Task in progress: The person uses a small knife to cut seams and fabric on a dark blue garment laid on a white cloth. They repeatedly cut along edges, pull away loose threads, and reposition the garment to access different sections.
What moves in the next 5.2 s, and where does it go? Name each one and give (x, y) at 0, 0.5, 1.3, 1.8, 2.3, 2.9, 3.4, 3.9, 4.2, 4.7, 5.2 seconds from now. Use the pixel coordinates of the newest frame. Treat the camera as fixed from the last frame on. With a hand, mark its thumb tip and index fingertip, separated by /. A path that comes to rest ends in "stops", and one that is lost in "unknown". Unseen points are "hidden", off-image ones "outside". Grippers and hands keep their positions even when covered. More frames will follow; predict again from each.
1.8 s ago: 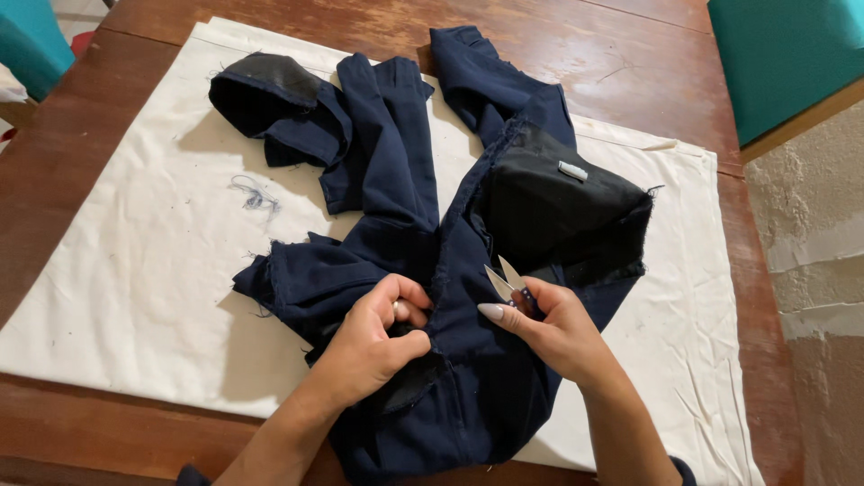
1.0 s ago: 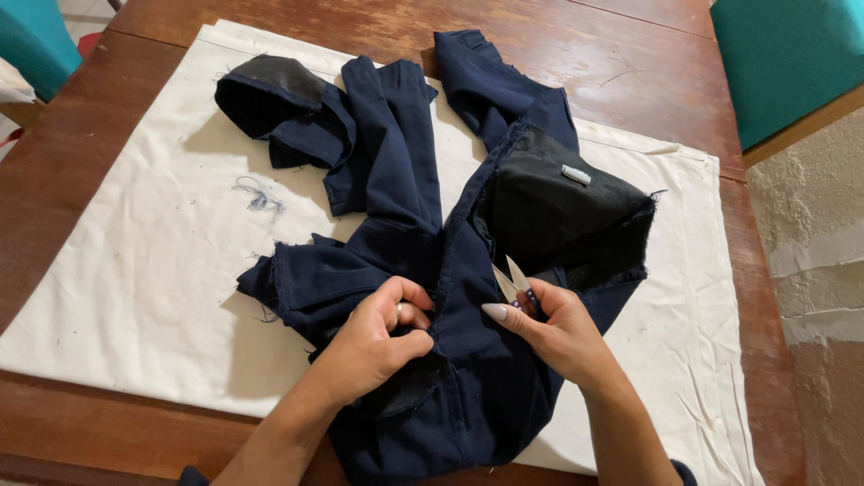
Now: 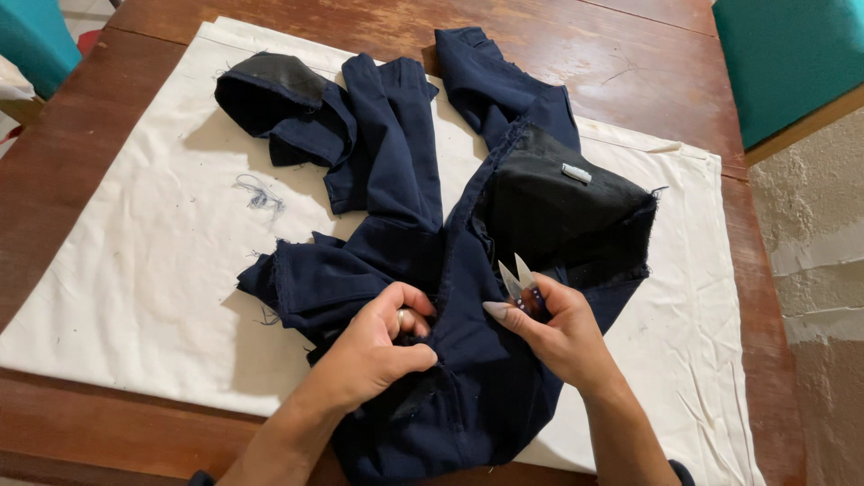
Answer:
dark blue garment: (456, 277) (454, 271) (454, 269) (482, 243) (465, 274) (468, 272) (475, 284) (478, 289) stops
blue-handled thread snips: (528, 293) (498, 303) (493, 252) (509, 303) (527, 362) (496, 337) (546, 406) (548, 442) (548, 440) (543, 436) (550, 432)
left hand: (430, 356)/(432, 318) (435, 367)/(434, 328) (469, 375)/(460, 336) (470, 371)/(451, 333) (441, 371)/(421, 356) (477, 356)/(482, 334) (485, 377)/(504, 352) (488, 395)/(507, 369) (488, 397)/(506, 375) (489, 392)/(505, 371) (484, 392)/(499, 368)
right hand: (489, 308)/(510, 315) (471, 321)/(503, 328) (489, 266)/(475, 274) (437, 311)/(428, 270) (507, 351)/(494, 348) (493, 348)/(474, 339) (549, 387)/(515, 421) (537, 412)/(526, 469) (531, 406)/(530, 468) (516, 396)/(532, 456) (518, 395)/(541, 458)

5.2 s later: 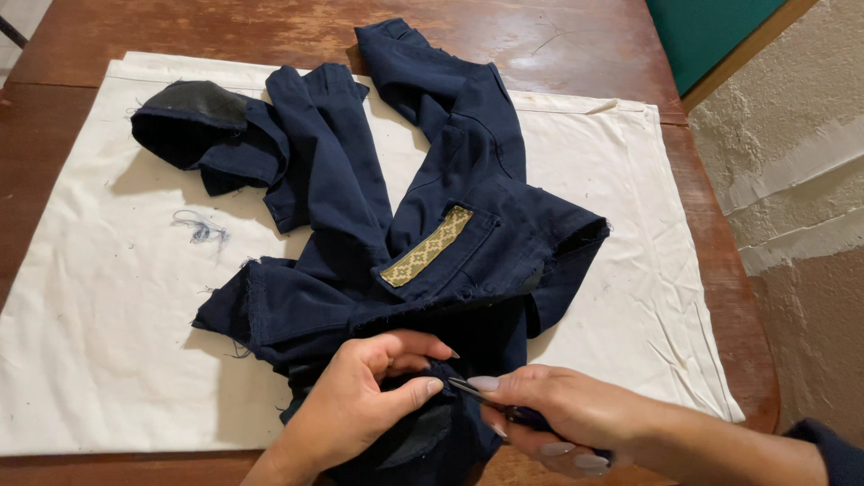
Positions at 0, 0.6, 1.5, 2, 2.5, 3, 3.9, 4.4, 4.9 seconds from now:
dark blue garment: (421, 283) (421, 283) (418, 283) (403, 275) (410, 284) (406, 291) stops
blue-handled thread snips: (508, 409) (504, 411) (468, 402) (453, 236) (461, 341) (465, 369) (461, 370) (501, 416) (497, 434)
left hand: (439, 384)/(452, 357) (431, 387)/(452, 359) (422, 387)/(429, 312) (387, 368)/(373, 256) (402, 413)/(382, 431) (416, 400)/(392, 419) (423, 391)/(410, 415) (431, 392)/(408, 421) (432, 394)/(409, 423)
right hand: (473, 380)/(503, 436) (470, 382)/(502, 439) (471, 389)/(489, 431) (427, 249)/(440, 224) (424, 365)/(440, 358) (426, 378)/(445, 393) (433, 376)/(434, 382) (498, 404)/(484, 434) (471, 402)/(485, 465)

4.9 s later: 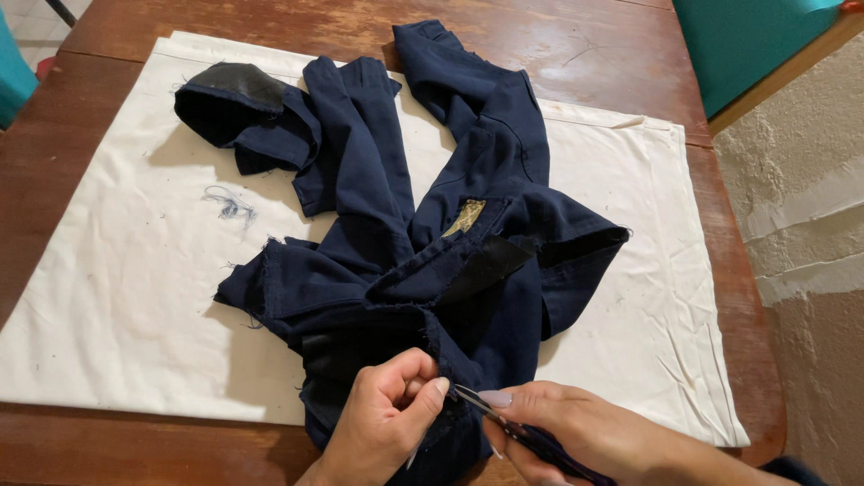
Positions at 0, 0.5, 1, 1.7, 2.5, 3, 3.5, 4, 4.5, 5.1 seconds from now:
blue-handled thread snips: (510, 425) (513, 423) (510, 417) (512, 414) (506, 415) (507, 416) (515, 382) (500, 414) (500, 413) (508, 407)
right hand: (487, 392)/(496, 454) (482, 388)/(495, 449) (474, 380)/(499, 438) (486, 387)/(498, 437) (476, 382)/(493, 434) (472, 381)/(497, 437) (492, 352)/(502, 405) (476, 380)/(482, 440) (474, 378)/(482, 439) (485, 368)/(498, 434)

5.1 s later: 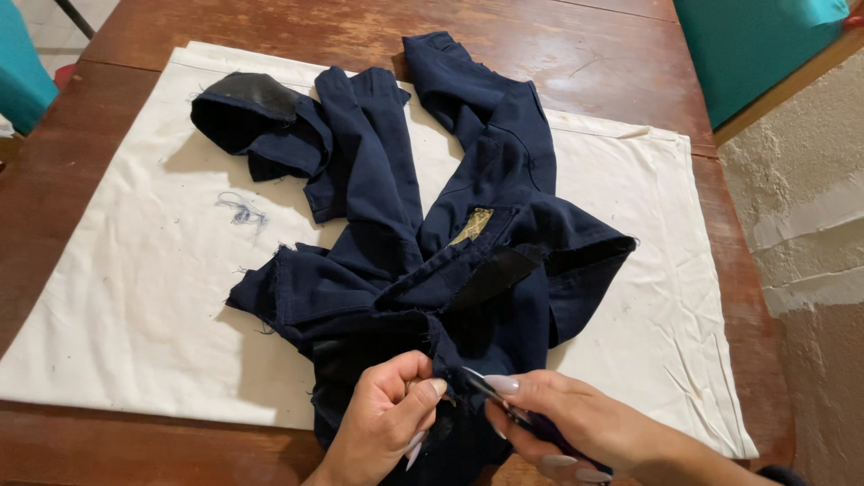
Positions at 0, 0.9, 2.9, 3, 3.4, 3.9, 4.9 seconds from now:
dark blue garment: (440, 286) (434, 288) (443, 298) (445, 297) (440, 296) (433, 293) (464, 264)
blue-handled thread snips: (516, 412) (577, 293) hidden hidden hidden hidden hidden
left hand: (444, 381)/(431, 402) (437, 414)/(418, 424) (353, 350)/(330, 382) (353, 350)/(331, 382) (352, 350)/(331, 383) (350, 356)/(333, 386) (320, 216)/(296, 234)
right hand: (492, 373)/(506, 439) (531, 296)/(548, 280) unknown

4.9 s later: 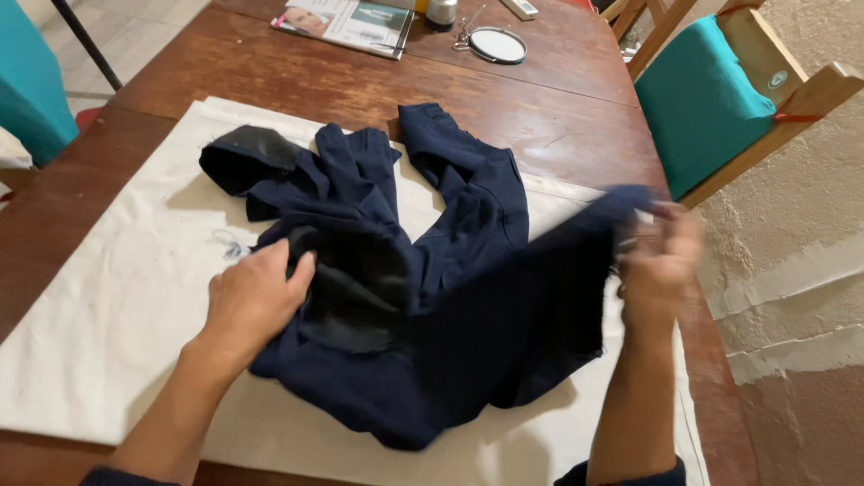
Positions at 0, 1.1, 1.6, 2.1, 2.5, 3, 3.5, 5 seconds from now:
dark blue garment: (439, 311) (415, 293) (385, 289) (410, 326) (404, 319) (411, 326) (421, 314) (429, 315)
blue-handled thread snips: hidden (369, 416) (480, 363) (583, 352) (578, 388) (607, 381) (634, 372) (593, 360)
left hand: (307, 258)/(283, 275) (283, 204)/(298, 195) (146, 150)/(169, 155) (265, 302)/(253, 313) (276, 302)/(282, 277) (301, 282)/(307, 305) (337, 274)/(338, 268) (362, 156)/(349, 180)
right hand: (611, 248)/(641, 210) (390, 422)/(384, 398) (490, 362)/(502, 343) (590, 367)/(586, 346) (566, 390)/(578, 392) (594, 373)/(599, 383) (607, 360)/(625, 346) (512, 396)/(526, 394)

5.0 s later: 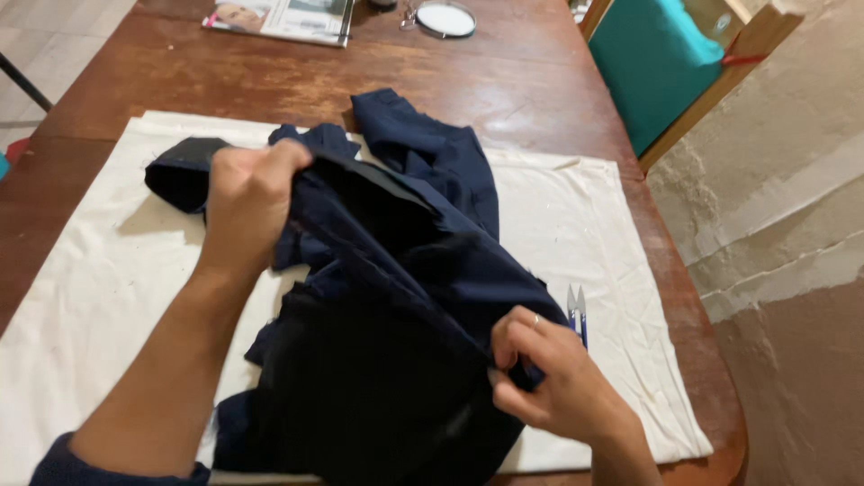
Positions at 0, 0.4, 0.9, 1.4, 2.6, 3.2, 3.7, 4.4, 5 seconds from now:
dark blue garment: (405, 304) (395, 304) (415, 293) (407, 293) (441, 287) (441, 253) (430, 283) (419, 301) (398, 306)
left hand: (312, 149)/(301, 176) (335, 241)/(304, 259) (409, 370)/(388, 314) (410, 380)/(368, 319) (416, 344)/(423, 307) (429, 340)/(445, 324) (419, 347)/(414, 324) (363, 339)/(370, 317) (332, 282)/(302, 288)
right hand: (498, 370)/(511, 367) (473, 369)/(484, 353) (474, 367)/(488, 360) (469, 371)/(482, 357) (465, 366)/(475, 354) (467, 363)/(477, 355) (457, 359)/(459, 358) (525, 358)/(528, 358) (474, 370)/(488, 341)

